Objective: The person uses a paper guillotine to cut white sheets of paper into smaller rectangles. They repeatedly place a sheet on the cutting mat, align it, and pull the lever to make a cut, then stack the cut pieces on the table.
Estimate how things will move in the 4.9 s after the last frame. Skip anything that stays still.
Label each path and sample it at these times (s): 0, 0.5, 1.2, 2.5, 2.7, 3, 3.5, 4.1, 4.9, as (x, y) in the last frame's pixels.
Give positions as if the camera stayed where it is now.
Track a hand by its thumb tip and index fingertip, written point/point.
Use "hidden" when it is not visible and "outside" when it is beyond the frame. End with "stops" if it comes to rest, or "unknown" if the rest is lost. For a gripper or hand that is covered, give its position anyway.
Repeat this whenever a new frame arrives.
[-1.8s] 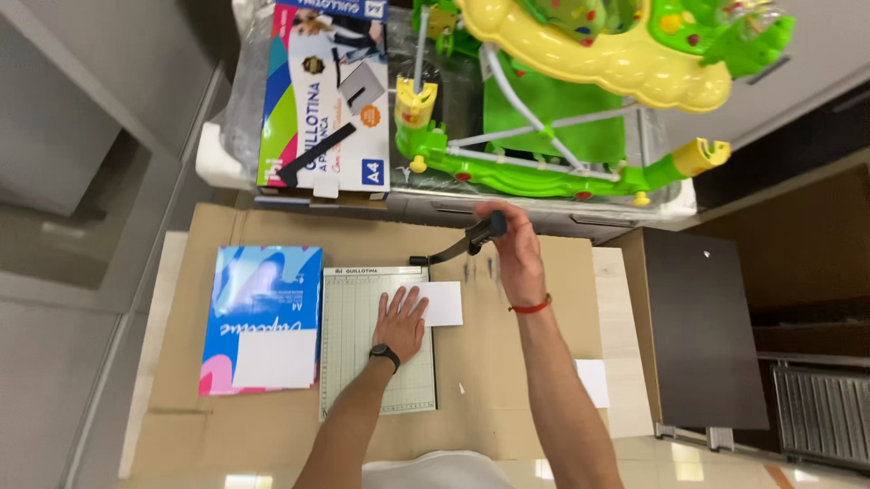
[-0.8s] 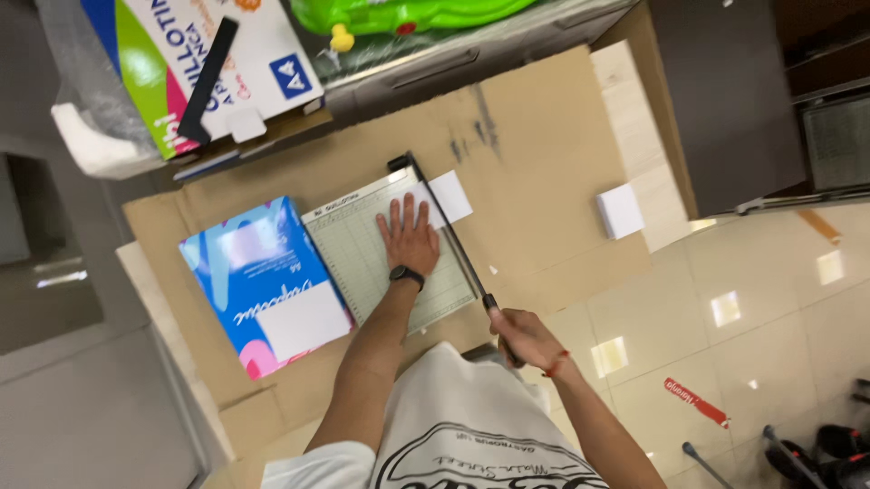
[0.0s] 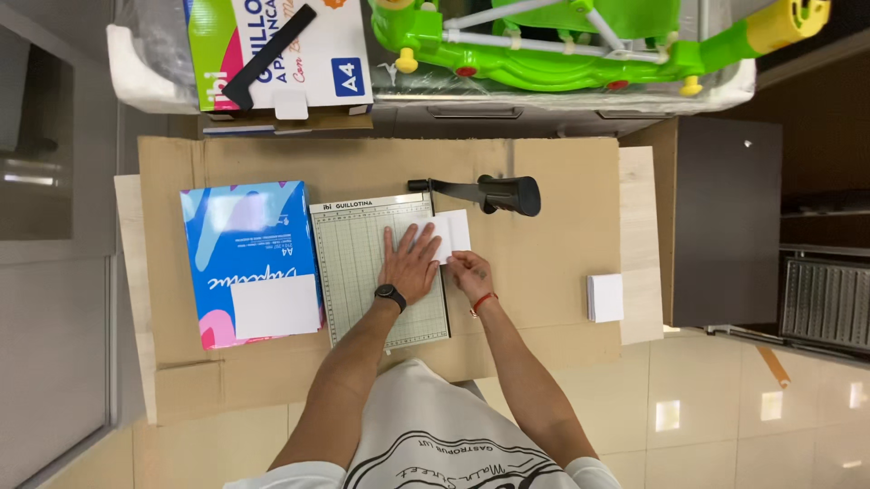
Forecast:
white paper piece: (446, 235) (445, 237) (521, 316) (552, 335) (558, 334) (579, 338) (612, 321) (612, 330) (604, 303)
left hand: (440, 260)/(440, 236) (448, 255)/(434, 234) (507, 332)/(515, 302) (539, 326)/(549, 322) (548, 328)/(547, 321) (571, 330)/(568, 327) (604, 314)/(585, 295) (603, 322)/(602, 321) (600, 302)/(585, 290)
right hand: (448, 256)/(448, 253) (476, 265)/(476, 269) (523, 369)/(519, 370) (563, 341)/(560, 333) (568, 343)/(563, 337) (592, 352)/(593, 344) (617, 346)/(620, 333) (625, 329)/(628, 320) (610, 303)/(614, 306)

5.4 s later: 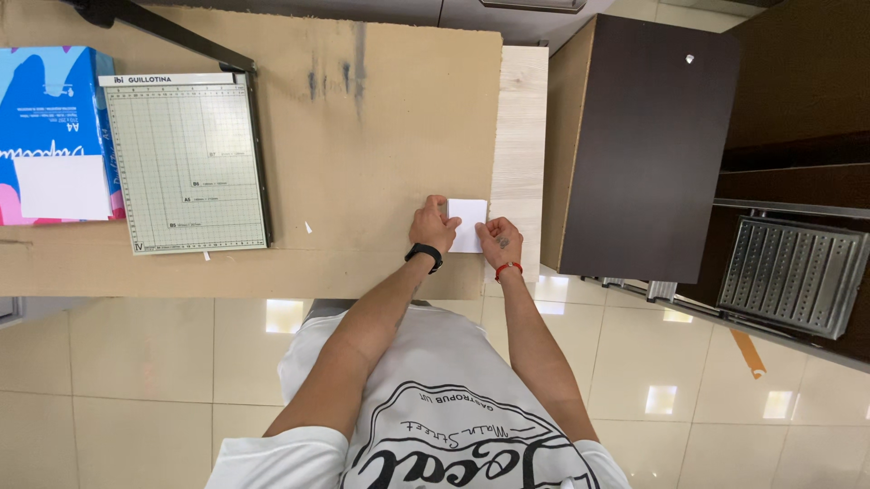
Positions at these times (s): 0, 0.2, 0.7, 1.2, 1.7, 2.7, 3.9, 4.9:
left hand: (460, 220)/(444, 203) (460, 218)/(443, 202) (461, 217)/(446, 204) (461, 217)/(447, 209) (458, 218)/(432, 175) (457, 216)/(432, 173) (399, 251)/(399, 225) (24, 236)/outside
right hand: (476, 225)/(483, 232) (476, 224)/(483, 230) (476, 225)/(484, 228) (478, 224)/(485, 227) (479, 224)/(486, 227) (476, 222)/(483, 225) (477, 249)/(484, 262) (87, 219)/(87, 201)

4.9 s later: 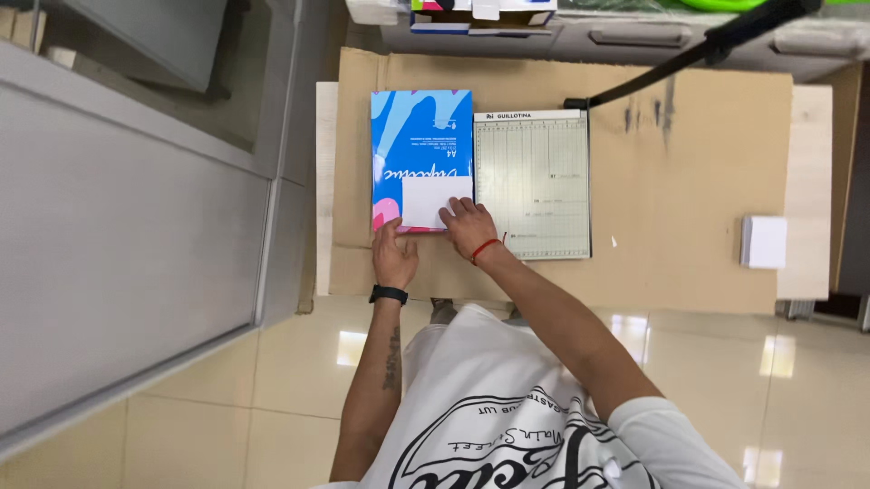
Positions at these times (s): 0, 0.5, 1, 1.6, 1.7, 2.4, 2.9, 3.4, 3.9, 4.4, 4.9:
white paper piece: (436, 201) (432, 195) (432, 195) (431, 193) (432, 193) (431, 193) (430, 193) (488, 197) (595, 195) (588, 194) (583, 204)
left hand: (412, 240)/(400, 216) (404, 240)/(397, 212) (392, 240)/(388, 208) (395, 235)/(387, 205) (397, 235)/(387, 204) (395, 231)/(387, 202) (398, 216)/(402, 193) (453, 196)/(461, 191) (559, 194)/(569, 187) (563, 197)/(571, 186) (559, 197)/(564, 195)
right hand: (441, 228)/(443, 213) (453, 224)/(446, 209) (451, 213)/(447, 210) (449, 217)/(445, 202) (447, 218)/(444, 202) (446, 224)/(443, 205) (446, 224)/(443, 215) (517, 194)/(515, 186) (619, 196)/(619, 188) (625, 186)/(618, 179) (614, 192)/(612, 187)

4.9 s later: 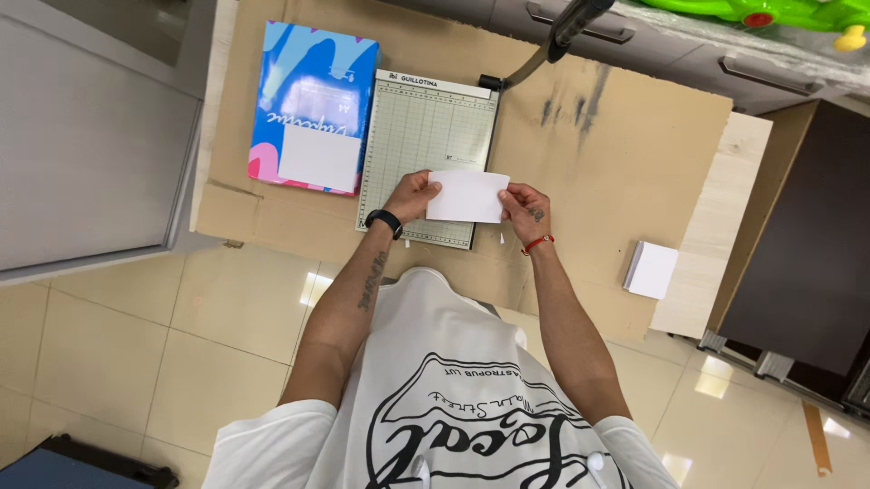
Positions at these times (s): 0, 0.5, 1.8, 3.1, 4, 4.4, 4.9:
black guillotine lever: (555, 48) (555, 48) (555, 48) (555, 48) (556, 24) (479, 204) (477, 219)
white paper piece: (466, 196) (458, 164) (494, 138) (492, 141) (498, 127) stops
left hand: (441, 184)/(448, 182) (457, 192)/(459, 195) (477, 147)/(486, 127) (479, 150)/(484, 129) (486, 141)/(493, 114) (477, 141)/(483, 118) (481, 143)/(486, 121)
right hand: (500, 190)/(500, 184) (486, 181)/(488, 178) (516, 156)/(515, 159) (512, 159)/(513, 163) outside (460, 261)/(475, 276) (465, 263)/(467, 274)

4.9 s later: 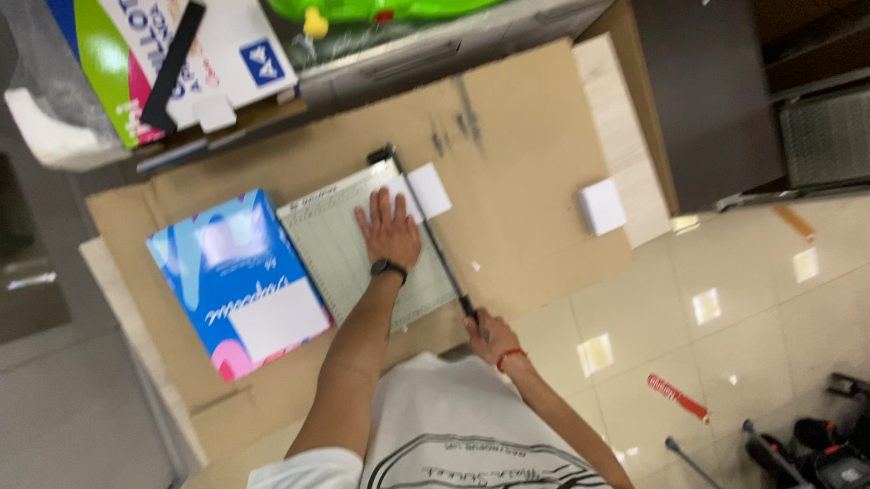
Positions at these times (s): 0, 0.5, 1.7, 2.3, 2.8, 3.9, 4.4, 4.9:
black guillotine lever: (449, 272) (408, 132) stops
white paper piece: (417, 194) (409, 197) (416, 191) (447, 199) (559, 289) (565, 252) (612, 202) (600, 212)
left hand: (411, 215)/(401, 194) (409, 212)/(397, 189) (407, 213)/(396, 191) (447, 215)/(439, 182) (557, 304)/(557, 277) (557, 245)/(561, 235) (553, 281)/(553, 241) (549, 282)/(549, 241)
right hand: (467, 316)/(473, 320) (488, 139)/(429, 185) (432, 198)/(437, 196) (524, 306)/(524, 309) (561, 299)/(559, 302) (584, 256)/(583, 255) (628, 218)/(627, 226) (593, 283)/(589, 287)

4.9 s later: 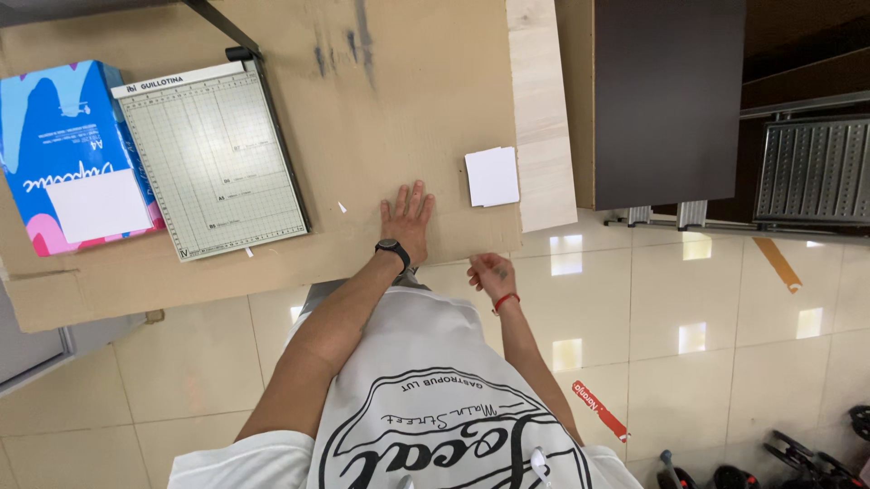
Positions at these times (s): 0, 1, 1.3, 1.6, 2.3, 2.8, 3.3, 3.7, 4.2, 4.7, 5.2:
thin bunch of white paper sheets: (99, 205) (99, 205) (99, 205) (99, 205) (109, 210) (115, 208) (118, 211) (111, 218) (97, 214) (106, 219) (116, 219)
left hand: (418, 243)/(429, 199) (406, 266)/(403, 247) (357, 261)/(361, 232) (199, 239)/(179, 211) (99, 239)/(46, 210) (106, 242)/(55, 208) (94, 244)/(52, 214) (110, 248)/(128, 252) (109, 232)/(120, 243) (104, 240)/(116, 248) (132, 249)/(132, 243)
right hand: (472, 257)/(470, 260) (413, 256)/(416, 255) (363, 265)/(374, 264) (261, 260)/(268, 260) (149, 209)/(167, 196) (152, 209)/(166, 202) (163, 210)/(175, 205) (143, 222)/(155, 224) (96, 248)/(107, 232) (123, 251)/(124, 231) (136, 242)/(133, 228)

